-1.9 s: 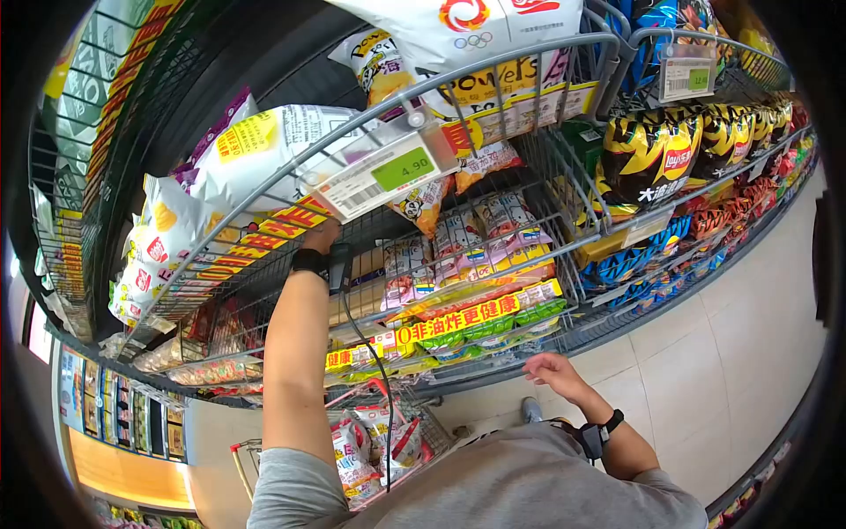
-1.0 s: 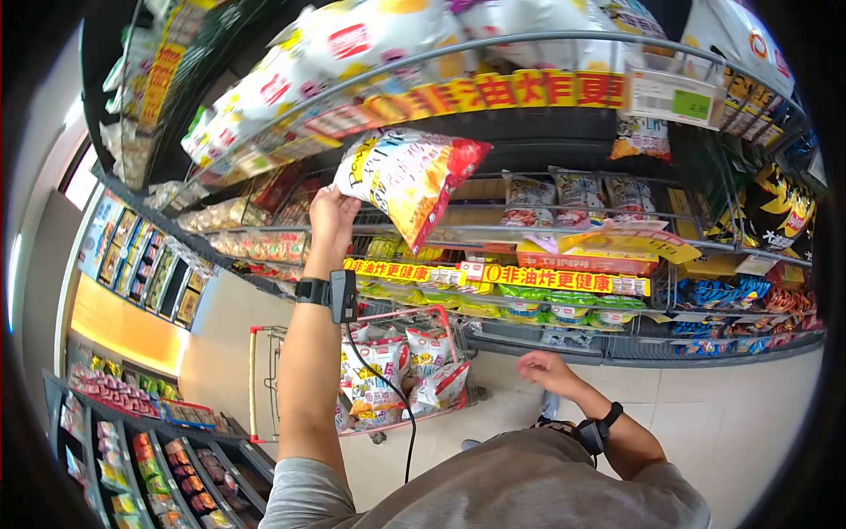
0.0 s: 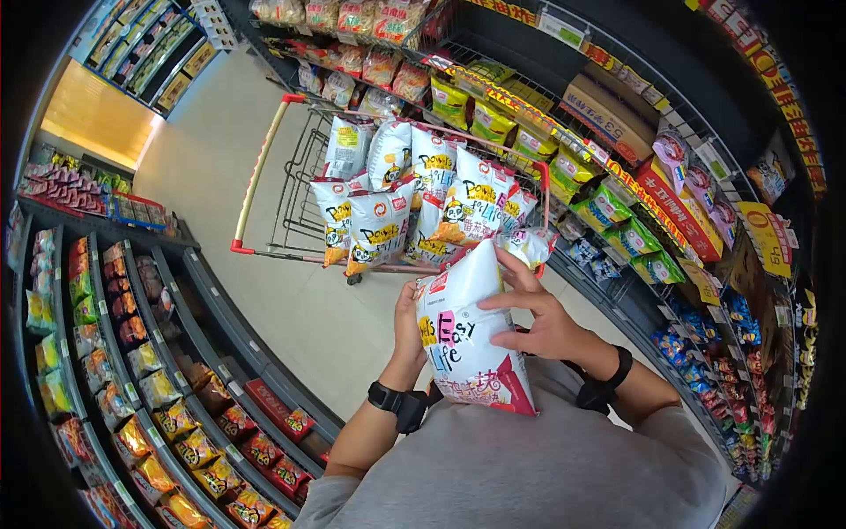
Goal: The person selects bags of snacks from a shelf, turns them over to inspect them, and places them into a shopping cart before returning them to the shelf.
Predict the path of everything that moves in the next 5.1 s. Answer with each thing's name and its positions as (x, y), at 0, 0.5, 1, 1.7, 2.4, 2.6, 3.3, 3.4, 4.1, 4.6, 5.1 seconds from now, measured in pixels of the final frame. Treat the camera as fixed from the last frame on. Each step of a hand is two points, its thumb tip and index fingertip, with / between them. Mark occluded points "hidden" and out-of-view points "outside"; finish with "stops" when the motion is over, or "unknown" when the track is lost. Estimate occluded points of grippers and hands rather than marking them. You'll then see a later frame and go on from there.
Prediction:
white snack bag with dark red trim: (469, 331) (515, 296) (538, 271) (513, 216) (472, 223) (486, 242) (516, 238) (527, 235) (528, 237) (518, 215) (509, 164)
left hand: (426, 289)/(428, 287) (488, 239)/(481, 231) (618, 255)/(617, 201) (558, 206)/(511, 160) (518, 218)/(484, 191) (503, 223)/(484, 204) (547, 229)/(520, 188) (562, 232)/(530, 177) (561, 231)/(537, 204) (540, 201)/(515, 172) (507, 143)/(503, 124)
right hand: (495, 341)/(482, 307) (568, 241)/(540, 239) (601, 217)/(562, 221) (595, 214)/(596, 186) (548, 256)/(544, 197) (565, 220)/(546, 189) (581, 212)/(554, 206) (586, 202)/(554, 206) (600, 212)/(589, 190) (566, 219)/(579, 190) (530, 169)/(545, 154)

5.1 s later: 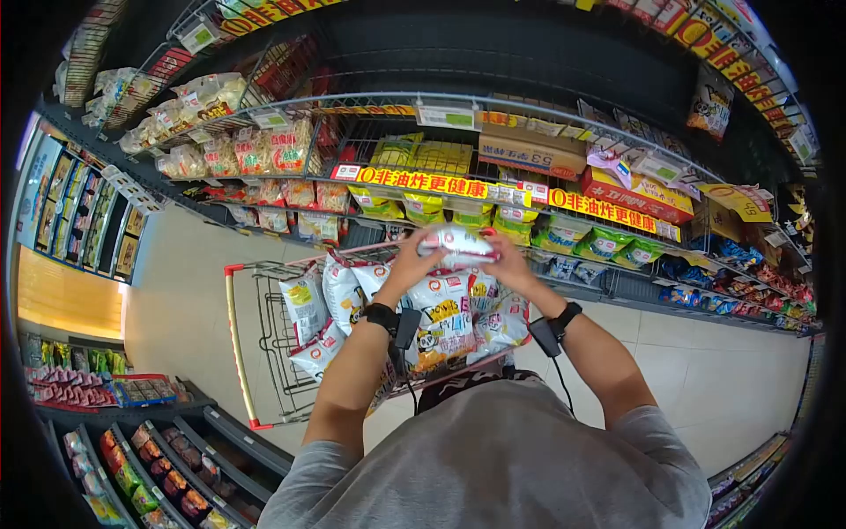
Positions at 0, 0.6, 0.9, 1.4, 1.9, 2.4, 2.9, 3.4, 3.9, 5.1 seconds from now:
white snack bag with dark red trim: (456, 247) (476, 253) (481, 248) (499, 242) (490, 242) stops
white snack bag with dark red trim: (711, 106) (711, 106) (711, 106) (711, 106) (711, 106) (727, 125) (741, 145) (742, 144) (761, 161) (523, 426)
left hand: (444, 252)/(432, 229) (446, 254)/(445, 236) (449, 248)/(449, 227) (508, 243)/(509, 225) (724, 119)/(716, 114) (680, 99)/(672, 94) (685, 69)/(683, 70) (733, 139)/(726, 121) (686, 183)/(688, 162) (519, 468)/(495, 442)
right hand: (477, 265)/(485, 239) (489, 274)/(493, 255) (543, 278)/(548, 257) (727, 250)/(725, 244) (746, 146)/(736, 136) (742, 135)/(736, 122) (746, 146)/(739, 136) (755, 131)/(747, 126) (773, 134)/(757, 128) (527, 357)/(474, 385)

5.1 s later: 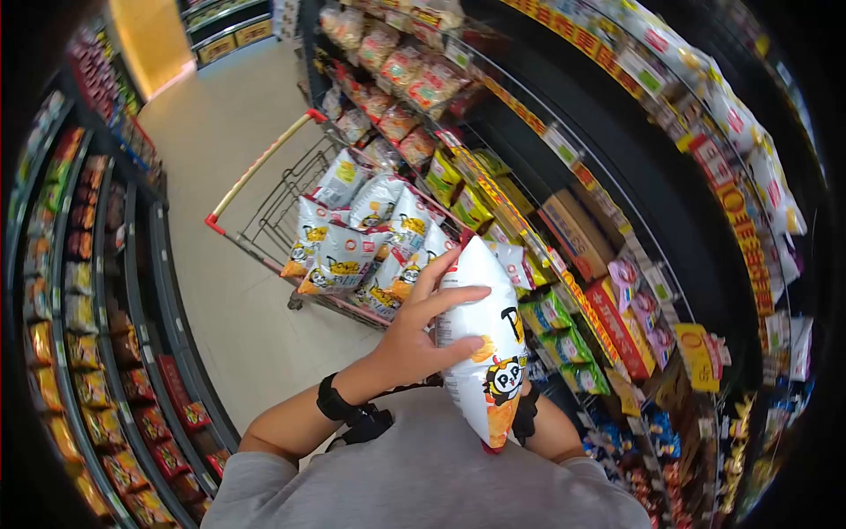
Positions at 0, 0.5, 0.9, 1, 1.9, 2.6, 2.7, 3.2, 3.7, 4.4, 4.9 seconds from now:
white snack bag with dark red trim: (482, 337) (492, 329) (491, 317) (468, 295) (437, 302) (459, 323) (453, 324) (447, 321) (455, 318) (450, 323) (445, 315)
left hand: (478, 346)/(487, 294) (484, 341)/(493, 278) (480, 317)/(489, 255) (446, 291)/(447, 250) (401, 274)/(421, 273) (432, 304)/(433, 288) (441, 320)/(433, 290) (439, 315)/(433, 293) (440, 311)/(433, 293) (428, 323)/(441, 309) (442, 328)/(435, 297)
right hand: (513, 298)/(457, 293) (511, 290)/(456, 285) (521, 285)/(471, 279) (510, 278)/(482, 273) (443, 320)/(469, 256) (486, 307)/(471, 303) (475, 314)/(475, 307) (464, 329)/(464, 311) (466, 320)/(473, 303) (483, 327)/(477, 299) (470, 327)/(478, 295)

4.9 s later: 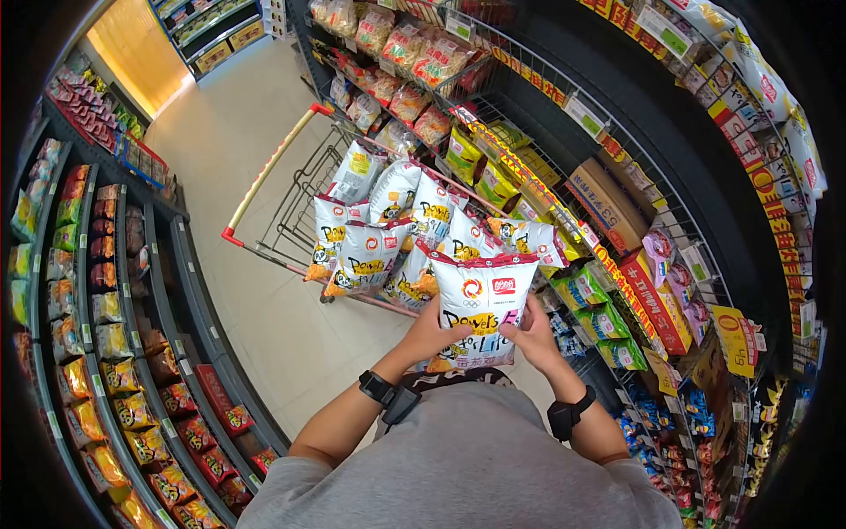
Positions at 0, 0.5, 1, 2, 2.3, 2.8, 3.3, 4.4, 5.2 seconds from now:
white snack bag with dark red trim: (476, 307) (478, 312) (408, 245) (362, 183) (259, 204) stops
white snack bag with bright red trim: hidden hidden (503, 303) (503, 303) (504, 307) (591, 341) (590, 362) (534, 311) (535, 285)
white snack bag with dark red trim: (464, 239) (464, 239) (464, 239) (464, 239) (468, 248) (464, 254) (358, 201) stops
wire shopping cart with red trim: (386, 230) (386, 230) (386, 230) (386, 230) (386, 230) (386, 230) (386, 230) (392, 246) (376, 266)
left hand: (472, 329)/(463, 294) (483, 307)/(472, 287) (425, 211)/(407, 210) (369, 180)/(365, 155) (458, 279)/(473, 260) (480, 296)/(479, 281) (585, 355)/(584, 320) (288, 142)/(278, 133) (241, 205)/(237, 195)
right hand: (501, 327)/(509, 288) (511, 306)/(511, 281) (524, 248)/(513, 240) (507, 325)/(521, 319) (519, 317)/(522, 315) (605, 358)/(604, 357) (634, 352)/(632, 351) (571, 308)/(574, 306) (573, 279)/(575, 279)

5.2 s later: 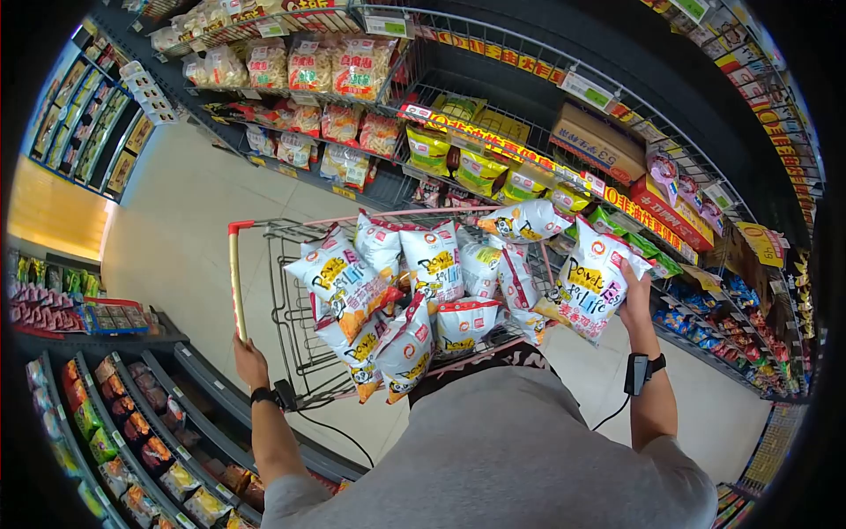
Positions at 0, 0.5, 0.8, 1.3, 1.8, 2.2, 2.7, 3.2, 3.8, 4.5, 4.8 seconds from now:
white snack bag with bright red trim: (591, 282) (564, 264) (552, 264) (542, 262) (543, 245) (578, 243) (602, 220) (540, 189) (491, 161) (532, 137) (498, 109)
wire shopping cart with red trim: (399, 302) (373, 327) (355, 336) (342, 334) (330, 317) (315, 283) stops
left hand: (248, 340)/(237, 331) (250, 407)/(237, 403) (259, 438)/(245, 433) (269, 451)/(266, 455) (232, 393)/(221, 385) (573, 216)/(548, 176) (585, 190)/(577, 193) (499, 139)/(504, 147) (492, 148)/(492, 110) (545, 123)/(539, 82) (486, 82)/(452, 58)
right hand: (623, 261)/(621, 255) (600, 239)/(593, 234) (586, 238)/(578, 232) (579, 228)/(571, 222) (578, 206)/(564, 202) (599, 218)/(585, 206) (631, 191)/(618, 190) (569, 176)/(554, 159) (501, 122)/(463, 132) (530, 98)/(491, 105) (534, 94)/(501, 100)

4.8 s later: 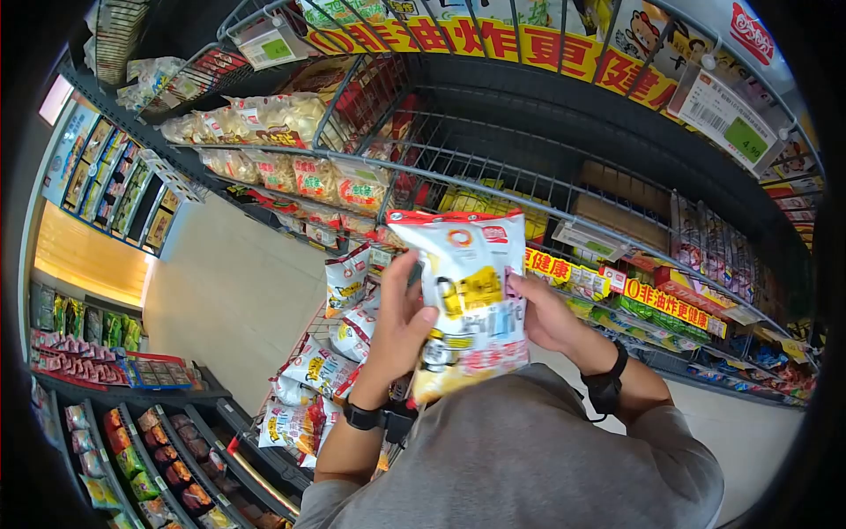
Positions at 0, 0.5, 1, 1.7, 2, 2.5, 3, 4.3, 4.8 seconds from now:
white snack bag with bright red trim: (467, 302) (446, 311) (493, 328) (456, 319) (419, 279) (364, 126) (377, 132) stops
white snack bag with dark red trim: (370, 382) (370, 382) (370, 382) (370, 382) (370, 382) (370, 382) (370, 382) (389, 333) (500, 393)
left hand: (436, 308)/(411, 250) (417, 322)/(392, 274) (468, 352)/(451, 287) (431, 340)/(405, 283) (369, 301)/(346, 232) (326, 140)/(321, 101) (312, 120)/(318, 112) (370, 366)/(377, 345) (473, 373)/(467, 326)
right hand: (512, 270)/(480, 269) (484, 297)/(474, 261) (470, 284)/(441, 276) (463, 276)/(447, 257) (449, 335)/(449, 222) (403, 140)/(399, 96) (419, 113)/(415, 109) (480, 346)/(476, 337) (554, 410)/(531, 350)

